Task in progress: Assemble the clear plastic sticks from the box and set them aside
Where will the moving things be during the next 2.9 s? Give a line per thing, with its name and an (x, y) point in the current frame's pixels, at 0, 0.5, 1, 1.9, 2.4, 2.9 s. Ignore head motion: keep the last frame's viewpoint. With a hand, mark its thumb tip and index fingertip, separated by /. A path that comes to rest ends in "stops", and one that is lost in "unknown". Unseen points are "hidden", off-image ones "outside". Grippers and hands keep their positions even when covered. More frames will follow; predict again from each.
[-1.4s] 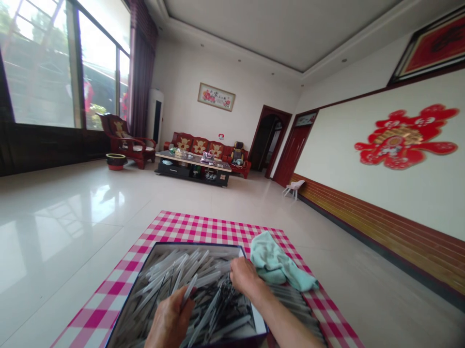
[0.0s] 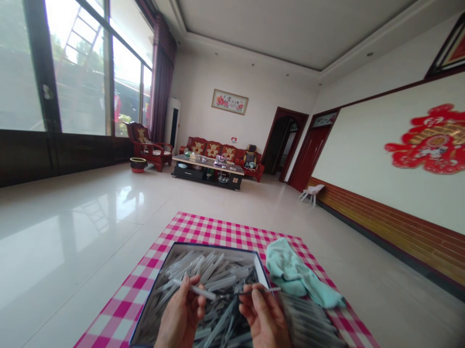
clear plastic pen barrel: (195, 289) (203, 285) (211, 280) hidden hidden hidden
thin pen refill with black tip: (251, 292) (250, 290) (242, 265) hidden hidden hidden
right hand: (255, 290)/(254, 285) (249, 290)/(244, 286) (236, 266)/(232, 265) (263, 306)/(258, 308) (260, 308)/(255, 302) (265, 302)/(260, 298)

